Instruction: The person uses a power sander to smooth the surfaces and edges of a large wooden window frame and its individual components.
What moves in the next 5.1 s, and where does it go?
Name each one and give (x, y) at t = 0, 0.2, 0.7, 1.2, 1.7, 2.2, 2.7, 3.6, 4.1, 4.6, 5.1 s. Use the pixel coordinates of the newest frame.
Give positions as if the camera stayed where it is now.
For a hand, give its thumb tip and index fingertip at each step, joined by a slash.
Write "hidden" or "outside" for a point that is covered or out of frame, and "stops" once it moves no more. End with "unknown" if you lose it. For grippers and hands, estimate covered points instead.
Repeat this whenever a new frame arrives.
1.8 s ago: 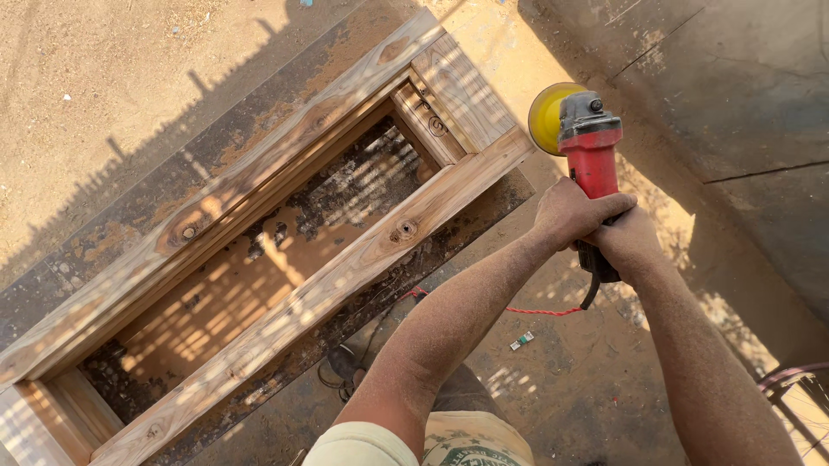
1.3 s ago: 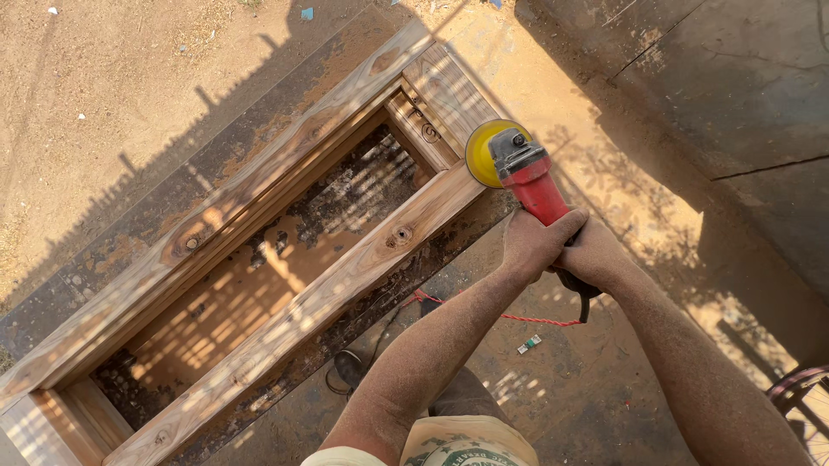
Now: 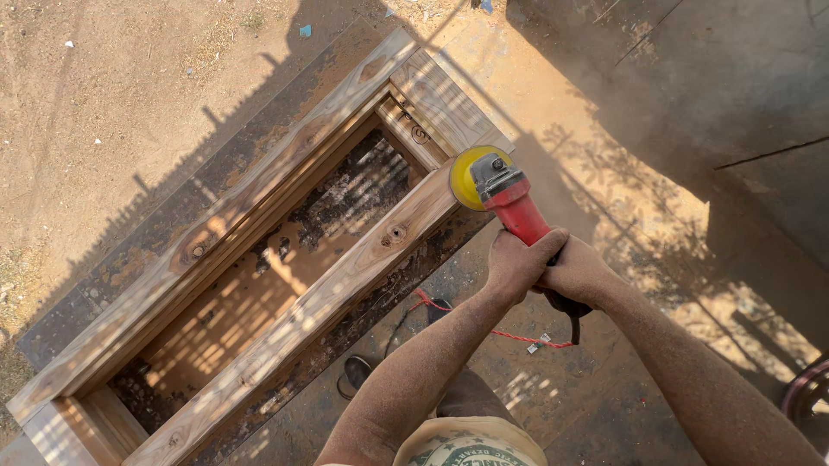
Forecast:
red power sander with yellow disc: (516, 211) (524, 213) (508, 219) (517, 221) (466, 266) (378, 323) (289, 383) outside (246, 437) (355, 349) (469, 250)
left hand: (563, 233)/(542, 243) (570, 237)/(559, 241) (558, 243)/(540, 254) (562, 245)/(549, 262) (507, 290)/(496, 299) (415, 341)/(413, 350) (320, 392)/(330, 387) outside (266, 445)/(284, 442) (384, 378)/(391, 376) (504, 284)/(492, 282)
right hand: (528, 279)/(536, 275) (535, 279)/(544, 256) (525, 286)/(529, 284) (529, 286)/(543, 265) (483, 330)/(491, 325) (406, 385)/(416, 374) (326, 439)/(338, 419) outside outside/(295, 430) (390, 411)/(401, 394) (485, 314)/(498, 311)

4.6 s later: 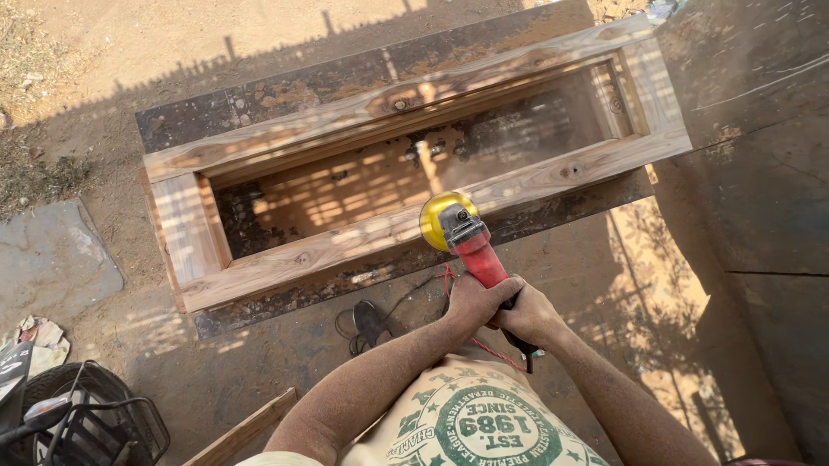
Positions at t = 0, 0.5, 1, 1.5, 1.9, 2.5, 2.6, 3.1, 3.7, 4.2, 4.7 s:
red power sander with yellow disc: (478, 255) (612, 218) (649, 215) (437, 254) (319, 279) (219, 201) (214, 195) (256, 181) (247, 176) (325, 157) (409, 130)
left hand: (519, 282)/(505, 289) (652, 249)/(619, 251) (689, 250)/(641, 250) (477, 270)/(464, 277) (356, 274)/(357, 281) (248, 196)/(264, 213) (241, 190)/(262, 208) (287, 181)/(301, 199) (277, 174)/(289, 191) (360, 168)/(366, 183) (442, 154)/(444, 161)
right hand: (486, 319)/(493, 312) (596, 275)/(602, 279) (627, 265)/(627, 269) (456, 311)/(460, 283) (363, 324)/(366, 288) (252, 244)/(269, 235) (248, 239)/(264, 224) (288, 231)/(299, 219) (279, 222)/(294, 212) (343, 212)/(353, 208) (422, 187)/(428, 186)

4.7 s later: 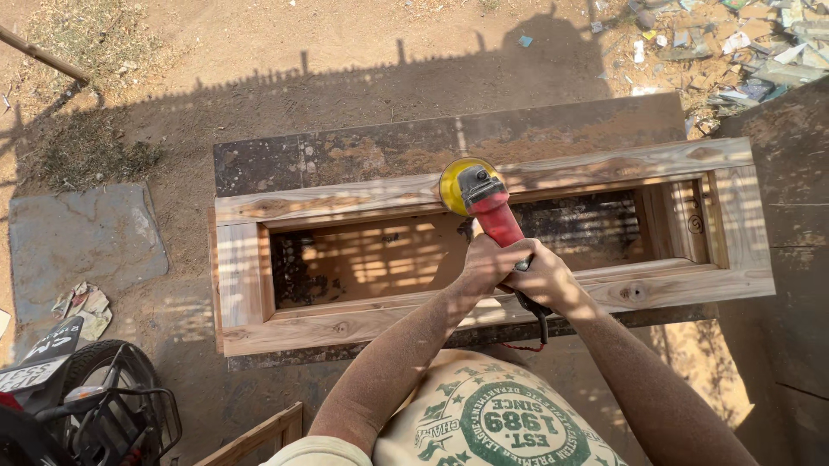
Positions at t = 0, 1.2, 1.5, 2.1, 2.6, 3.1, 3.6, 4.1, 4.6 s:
red power sander with yellow disc: (496, 217) (714, 207) (739, 221) (742, 289) (735, 334) (711, 236) (719, 282) (716, 343) (719, 288)
left hand: (525, 250)/(523, 253) (744, 248)/(704, 243) (768, 263)/(715, 267) (788, 330)/(737, 324) (779, 381)/(722, 365) (748, 274)/(701, 276) (767, 322)/(717, 317) (769, 391)/(721, 376) (760, 331)/(707, 315)
right hand: (500, 278)/(505, 277) (685, 255)/(688, 258) (707, 269)/(707, 274) (706, 337)/(704, 341) (697, 374)/(696, 378) (688, 288)/(692, 285) (691, 337)/(697, 340) (685, 398)/(690, 399) (693, 338)/(701, 338)

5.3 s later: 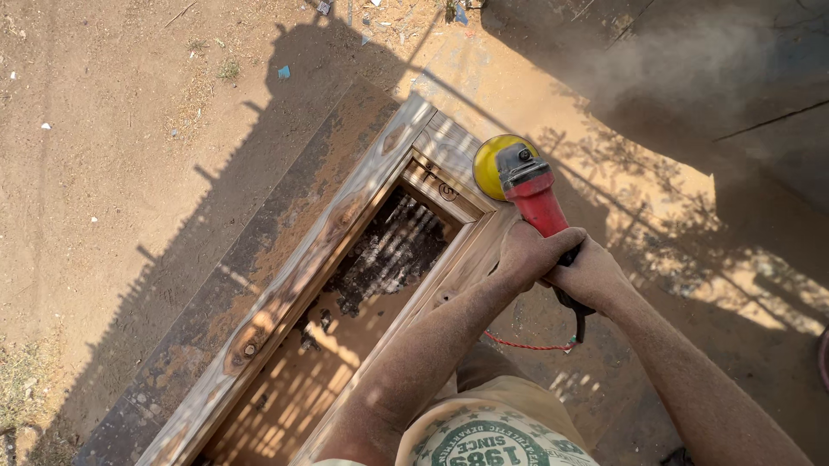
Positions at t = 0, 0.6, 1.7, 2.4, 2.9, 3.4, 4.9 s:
red power sander with yellow disc: (538, 206) (574, 266) (495, 231) (450, 204) (388, 265) (324, 329) (342, 312)
left hand: (580, 234)/(558, 248) (603, 315)/(573, 306) (520, 271)/(499, 267) (482, 242)/(480, 224) (425, 282)/(425, 286) (364, 339)/(364, 339) (363, 338)/(378, 331)
right hand: (538, 275)/(550, 271) (546, 330)/(551, 320) (474, 293)/(481, 275) (451, 269)/(452, 248) (411, 328)/(409, 304) (354, 386)/(357, 352) (387, 354)/(391, 310)

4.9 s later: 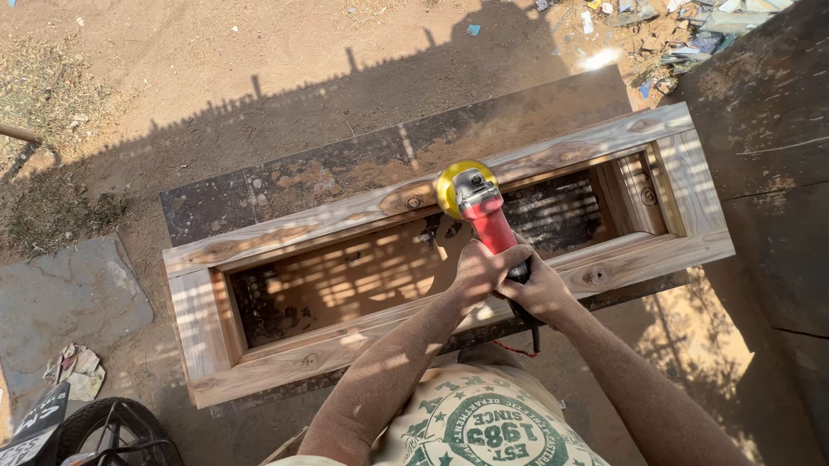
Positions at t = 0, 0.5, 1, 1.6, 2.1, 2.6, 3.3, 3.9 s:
red power sander with yellow disc: (491, 227) (575, 204) (656, 180) (515, 218) (336, 259) (262, 282) (219, 302) (295, 255)
left hand: (522, 254)/(518, 260) (617, 232)/(599, 237) (699, 212)/(665, 214) (555, 254)/(546, 250) (368, 276)/(364, 285) (292, 295)/(295, 301) (253, 301)/(261, 311) (329, 266)/(327, 275)
right hand: (501, 285)/(514, 255) (569, 266)/(587, 249) (644, 238)/(655, 228) (525, 282)/(531, 265) (350, 311)/(354, 294) (276, 339)/(298, 313) (242, 353)/(257, 323) (318, 309)/(337, 285)

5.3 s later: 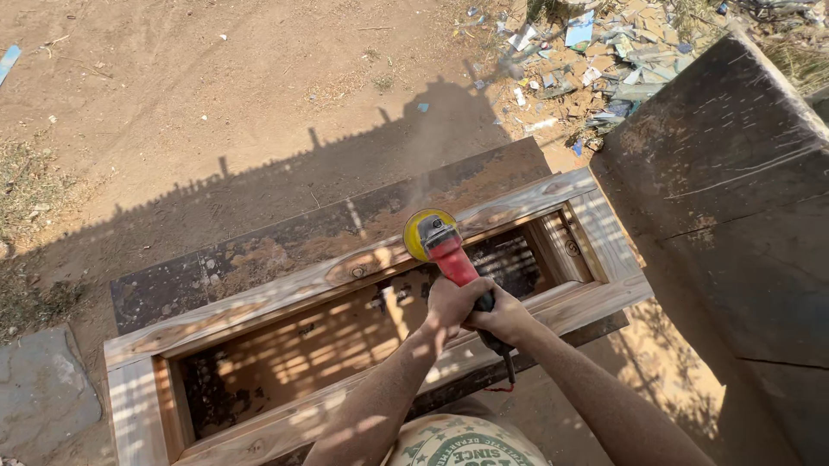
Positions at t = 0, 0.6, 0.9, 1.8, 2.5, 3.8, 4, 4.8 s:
red power sander with yellow disc: (452, 261) (545, 228) (579, 217) (649, 258) (513, 256) (252, 336) (229, 368) outside
left hand: (485, 283)/(480, 292) (580, 252)/(560, 260) (609, 245)/(582, 253) (683, 295)/(644, 297) (553, 285)/(533, 294) (289, 344)/(293, 348) (265, 365)/(270, 367) (296, 463)/outside
right hand: (463, 321)/(473, 296) (540, 283)/(549, 277) (572, 267)/(578, 263) (639, 313)/(643, 303) (514, 317)/(515, 301) (279, 388)/(292, 372) (262, 414)/(273, 393) outside

